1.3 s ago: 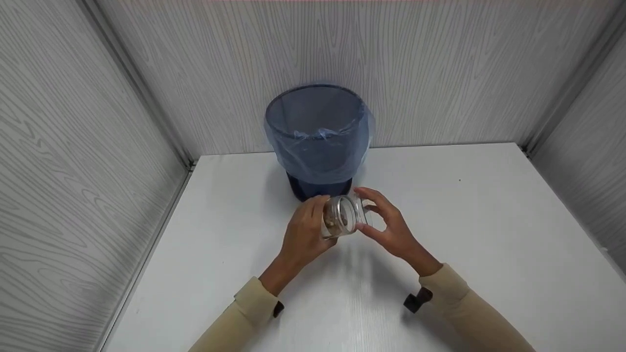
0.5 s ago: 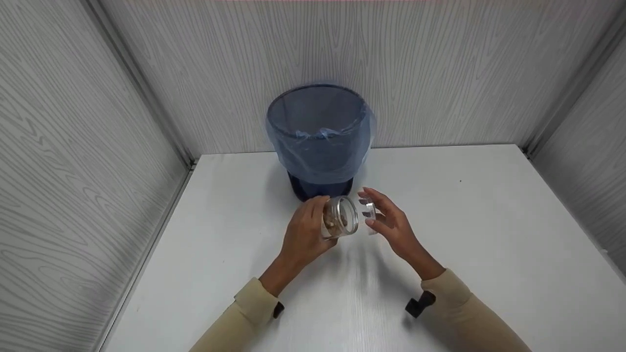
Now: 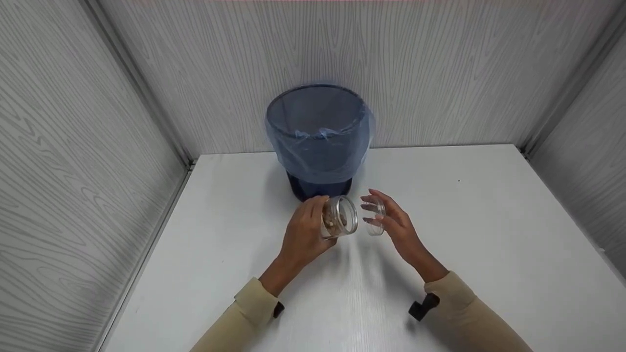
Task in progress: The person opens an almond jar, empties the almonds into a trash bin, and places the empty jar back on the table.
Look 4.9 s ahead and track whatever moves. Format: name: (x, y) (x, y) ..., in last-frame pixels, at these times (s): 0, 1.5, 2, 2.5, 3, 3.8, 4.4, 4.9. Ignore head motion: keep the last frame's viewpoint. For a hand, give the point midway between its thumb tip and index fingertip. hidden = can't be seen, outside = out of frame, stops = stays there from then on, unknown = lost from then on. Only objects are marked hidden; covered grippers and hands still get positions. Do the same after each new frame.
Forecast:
clear round jar lid: (377, 217) (380, 216) (381, 219) (380, 223) (378, 228) (371, 239) (368, 242) (367, 244)
right hand: (369, 197) (380, 198) (379, 199) (378, 205) (375, 212) (371, 222) (372, 224) (377, 222)

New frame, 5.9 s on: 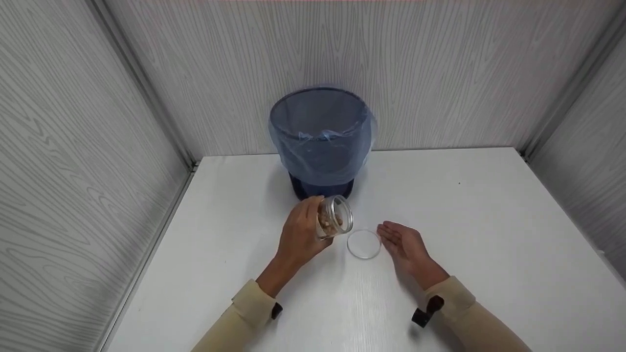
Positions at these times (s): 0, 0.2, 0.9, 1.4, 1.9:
clear jar of almonds: (334, 217) (333, 218) (329, 218) (326, 219) (321, 219)
left hand: (324, 212) (324, 213) (321, 215) (316, 214) (312, 215)
right hand: (383, 219) (381, 212) (377, 169) (372, 140) (366, 118)

